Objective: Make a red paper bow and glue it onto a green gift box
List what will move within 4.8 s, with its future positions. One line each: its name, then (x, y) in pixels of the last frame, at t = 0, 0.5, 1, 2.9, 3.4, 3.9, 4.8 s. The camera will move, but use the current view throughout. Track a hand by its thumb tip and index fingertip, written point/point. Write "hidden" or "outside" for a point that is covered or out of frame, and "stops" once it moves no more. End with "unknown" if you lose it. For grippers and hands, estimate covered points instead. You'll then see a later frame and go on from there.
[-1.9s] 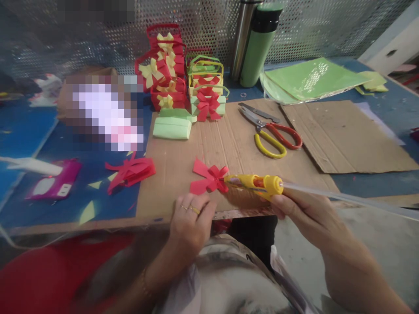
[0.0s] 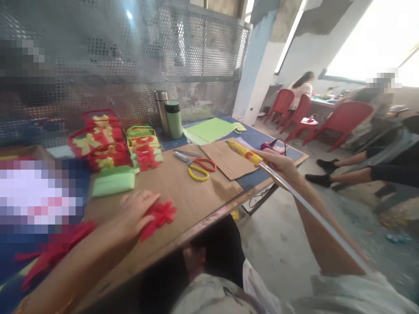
red paper bow: (160, 215) (158, 220) (157, 226) (117, 289) (102, 293) (86, 295) (91, 295)
yellow hot glue gun: (246, 153) (228, 162) (232, 168) stops
scissors with red and yellow handles: (195, 164) (195, 164) (195, 164) (195, 164) (194, 170) (194, 254) (188, 296)
left hand: (150, 210)/(161, 198) (151, 222)/(151, 218) (144, 229)/(139, 229) (131, 293)/(153, 297) (96, 305)/outside (77, 302)/outside (78, 303)/outside
right hand: (253, 162)/(245, 158) (235, 163)/(230, 160) (238, 160)/(234, 157) (174, 239)/(170, 238) (193, 172)/(199, 168) (195, 278)/(188, 257) outside/(185, 301)

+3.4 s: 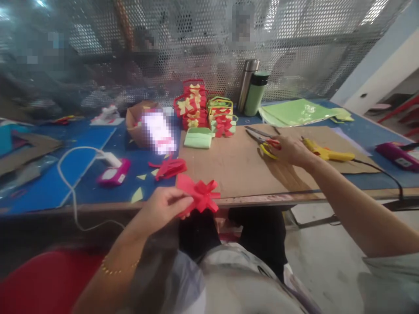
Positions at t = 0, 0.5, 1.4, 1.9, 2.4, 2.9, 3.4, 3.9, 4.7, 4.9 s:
red paper bow: (200, 194) (192, 191) (193, 193) (194, 195) (195, 196) (195, 197) stops
scissors with red and yellow handles: (267, 144) (267, 207) (257, 231) (253, 232) (253, 233) (254, 235) stops
left hand: (195, 199)/(190, 212) (185, 192)/(179, 203) (185, 193)/(180, 204) (185, 195)/(181, 205) (185, 196)/(181, 206) (186, 198)/(182, 209) (188, 198)/(184, 209) (190, 202)/(188, 210) (195, 197)/(189, 212) (196, 196)/(189, 215)
right hand: (266, 146)/(271, 144) (266, 222)/(251, 209) (255, 259)/(244, 235) (252, 260)/(241, 235) (252, 254)/(240, 236) (252, 256)/(240, 237) (250, 255)/(242, 239) stops

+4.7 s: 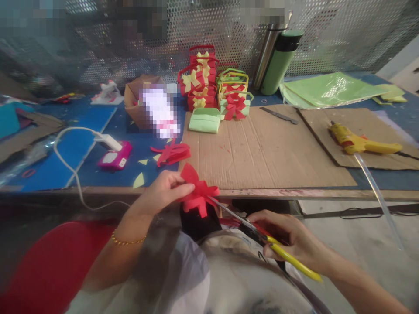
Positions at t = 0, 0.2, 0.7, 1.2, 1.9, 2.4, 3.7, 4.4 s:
left hand: (197, 187)/(190, 202) (197, 187)/(190, 205) (197, 189)/(192, 205) (197, 186)/(193, 203) (200, 187)/(194, 204) (200, 187)/(194, 204) (200, 188)/(194, 202) (201, 185)/(201, 197)

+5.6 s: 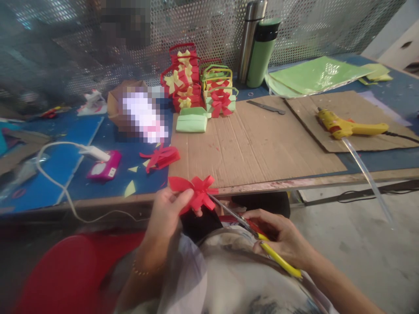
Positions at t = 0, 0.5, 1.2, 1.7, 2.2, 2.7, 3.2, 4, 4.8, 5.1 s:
red paper bow: (196, 192) (194, 191) (195, 189) (196, 189) (193, 190) (194, 192) (198, 194) (206, 197) stops
scissors with red and yellow handles: (255, 234) (264, 233) (258, 229) (255, 227) (266, 227) (262, 229) (260, 231) (258, 232) stops
left hand: (194, 189)/(196, 201) (193, 187)/(194, 198) (190, 189)/(193, 196) (190, 190)/(194, 197) (189, 188)/(190, 199) (193, 189)/(192, 202) (198, 190)/(198, 203) (207, 195)/(209, 201) (208, 193)/(209, 201) (210, 192)/(211, 202)
right hand: (247, 250)/(238, 225) (254, 248)/(245, 227) (250, 244)/(242, 225) (246, 241)/(240, 224) (257, 239)/(248, 220) (256, 245)/(247, 226) (253, 247)/(244, 225) (251, 247)/(242, 227) (249, 249)/(239, 225) (248, 247)/(239, 225)

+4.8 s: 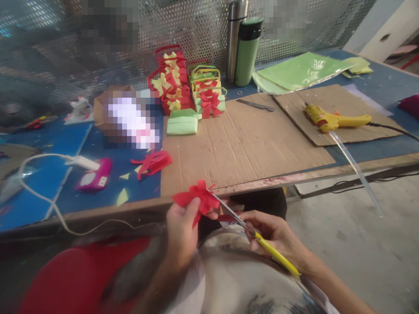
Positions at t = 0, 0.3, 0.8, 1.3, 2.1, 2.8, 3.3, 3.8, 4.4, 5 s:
red paper bow: (200, 199) (201, 198) (203, 196) (188, 182) (203, 159) (215, 167) (214, 169) (216, 169) (217, 167) (219, 171)
scissors with red and yellow handles: (252, 232) (251, 231) (252, 230) (262, 160) (255, 144) stops
left hand: (202, 196)/(204, 204) (203, 195)/(206, 205) (204, 195)/(208, 205) (183, 182)/(184, 181) (202, 161)/(194, 160) (201, 170)/(203, 163) (208, 146)/(214, 147) (211, 156)/(214, 149) (210, 155)/(220, 159) (210, 159)/(221, 162)
right hand: (245, 250)/(235, 226) (244, 249)/(235, 226) (242, 248)/(236, 226) (258, 165)/(256, 152) (232, 142)/(225, 133) (219, 161)/(213, 141) (222, 162)/(214, 143) (222, 163)/(215, 145) (222, 162)/(218, 154) (224, 159)/(218, 156)

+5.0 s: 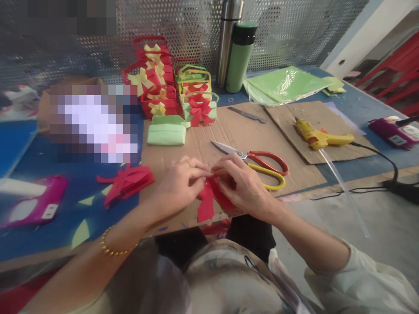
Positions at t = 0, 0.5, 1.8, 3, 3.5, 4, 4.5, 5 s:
red paper bow: (211, 194) (210, 197) (208, 200) (209, 202) stops
left hand: (201, 178)/(214, 181) (202, 181)/(212, 190) (206, 204)/(203, 187) (213, 207)/(208, 191) stops
right hand: (218, 179)/(211, 176) (214, 179)/(212, 185) (213, 187)/(213, 192) (214, 194)/(215, 200) (219, 193)/(211, 198) (218, 195)/(212, 201) (226, 194)/(211, 198) (222, 195)/(213, 203)

